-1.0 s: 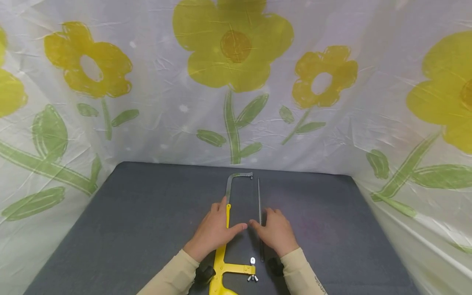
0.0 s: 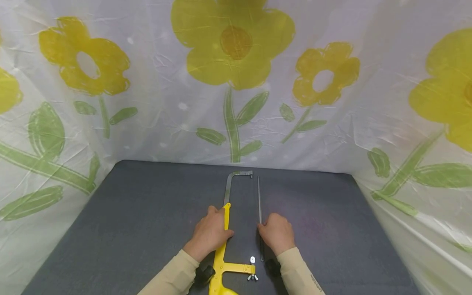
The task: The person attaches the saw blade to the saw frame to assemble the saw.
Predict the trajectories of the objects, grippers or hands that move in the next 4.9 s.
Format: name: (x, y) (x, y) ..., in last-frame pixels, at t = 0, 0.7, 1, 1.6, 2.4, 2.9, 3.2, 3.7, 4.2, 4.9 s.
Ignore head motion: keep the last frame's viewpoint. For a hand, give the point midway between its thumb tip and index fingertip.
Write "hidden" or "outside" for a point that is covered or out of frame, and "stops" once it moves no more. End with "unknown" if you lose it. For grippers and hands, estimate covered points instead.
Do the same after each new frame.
right hand: (258, 228) (257, 229) (256, 229) (258, 223) (255, 222) (252, 223) (252, 223) (252, 223) stops

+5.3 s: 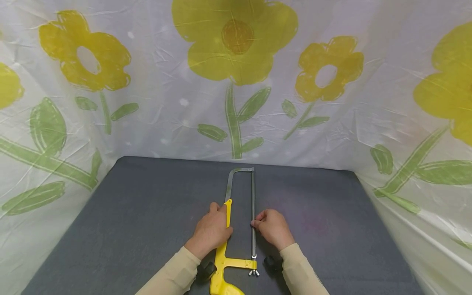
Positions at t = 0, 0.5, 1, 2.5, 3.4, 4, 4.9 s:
left hand: (223, 216) (223, 222) (223, 227) stops
right hand: (250, 223) (251, 236) (252, 271) (249, 275) (248, 275) (250, 274) (254, 273)

